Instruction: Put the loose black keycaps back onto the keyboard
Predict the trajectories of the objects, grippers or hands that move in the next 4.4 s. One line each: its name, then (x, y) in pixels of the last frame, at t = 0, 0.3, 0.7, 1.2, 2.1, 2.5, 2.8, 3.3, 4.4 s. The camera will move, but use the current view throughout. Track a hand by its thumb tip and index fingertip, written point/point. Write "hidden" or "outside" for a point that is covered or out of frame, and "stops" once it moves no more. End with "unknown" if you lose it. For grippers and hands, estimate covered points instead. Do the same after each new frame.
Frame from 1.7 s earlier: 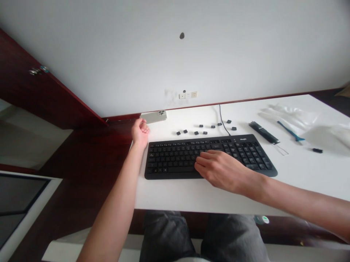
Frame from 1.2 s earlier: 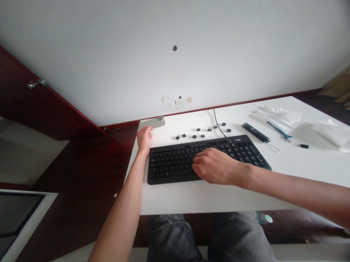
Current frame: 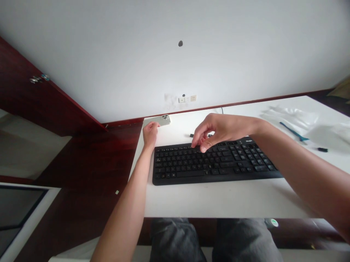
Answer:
black keycap: (199, 146) (205, 148) (206, 146) (198, 140) (206, 138) (215, 128) (218, 133) (214, 148) (210, 165)
right hand: (200, 153)/(193, 149) (208, 151)/(200, 152) (210, 148)/(203, 150) (203, 142)/(193, 143) (209, 139)/(201, 140) (217, 131)/(209, 132) (224, 137)/(216, 136) (220, 151)/(214, 151) (214, 165)/(211, 167)

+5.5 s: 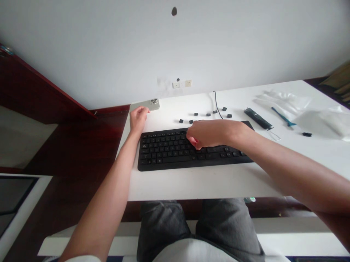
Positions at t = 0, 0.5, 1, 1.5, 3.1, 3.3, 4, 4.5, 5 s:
left hand: (148, 111)/(149, 114) (148, 110)/(149, 114) (149, 110)/(150, 114) (149, 110)/(150, 114) (149, 110)/(150, 114) (149, 111)/(149, 114) (148, 110)/(148, 114) (152, 102)/(153, 107) (155, 103)/(155, 108)
right hand: (200, 146)/(198, 148) (201, 153)/(200, 151) (200, 150)/(203, 155) (200, 151)/(198, 156) unknown

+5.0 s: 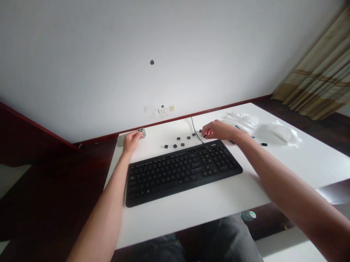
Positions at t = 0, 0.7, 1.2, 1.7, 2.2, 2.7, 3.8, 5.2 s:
black keycap: (204, 136) (182, 183) (181, 184) (181, 183) (180, 185) (173, 177) (192, 140) (204, 136)
right hand: (206, 137)/(203, 137) (182, 183)/(181, 184) (182, 183)/(179, 186) (182, 182)/(181, 187) (181, 183)/(179, 188) (176, 178)/(167, 176) (194, 141)/(190, 140) (205, 138)/(203, 136)

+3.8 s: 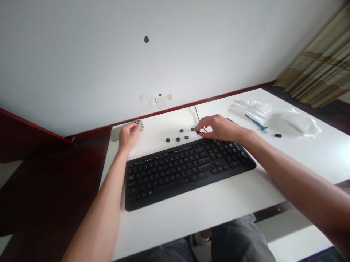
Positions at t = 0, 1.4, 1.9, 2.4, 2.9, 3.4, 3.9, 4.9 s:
black keycap: (198, 132) (210, 127) (210, 129) (212, 130) (211, 129) (233, 140) (232, 139) hidden
right hand: (201, 133)/(195, 132) (212, 130)/(210, 127) (210, 128)/(207, 129) (213, 131)/(212, 130) (212, 131)/(212, 129) (234, 140)/(234, 140) (233, 140)/(233, 139) (238, 140)/(237, 140)

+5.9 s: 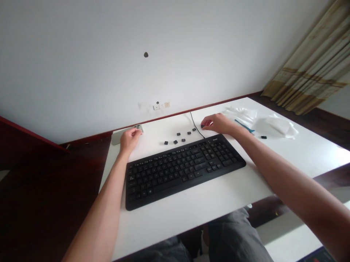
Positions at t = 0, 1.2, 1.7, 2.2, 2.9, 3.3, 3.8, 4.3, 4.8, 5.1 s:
black keycap: (202, 126) (219, 141) (218, 141) hidden hidden hidden hidden hidden hidden hidden
black keycap: (166, 143) (166, 143) (166, 143) (166, 143) (166, 143) (166, 143) (166, 143) (166, 143) (177, 133) (207, 124)
right hand: (203, 130)/(202, 128) (220, 142)/(220, 141) (220, 143)/(224, 137) (221, 144)/(225, 138) (221, 143)/(226, 137) (221, 143)/(225, 138) (207, 132)/(210, 132) (173, 141)/(173, 139) (175, 138)/(178, 133) (207, 125)/(207, 124)

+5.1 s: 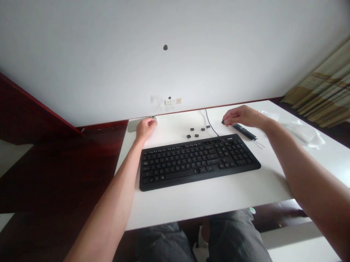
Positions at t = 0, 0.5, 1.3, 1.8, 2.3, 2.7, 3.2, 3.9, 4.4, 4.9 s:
black keycap: (223, 122) (230, 141) (229, 141) (229, 141) (228, 141) (230, 142) hidden hidden hidden hidden
right hand: (223, 123)/(223, 122) (233, 142)/(233, 142) (230, 142)/(232, 143) (231, 142)/(231, 142) (230, 142)/(232, 140) (230, 143)/(233, 143) (230, 142)/(234, 141) (230, 143)/(235, 143) (231, 126)/(233, 128) (250, 127)/(253, 129)

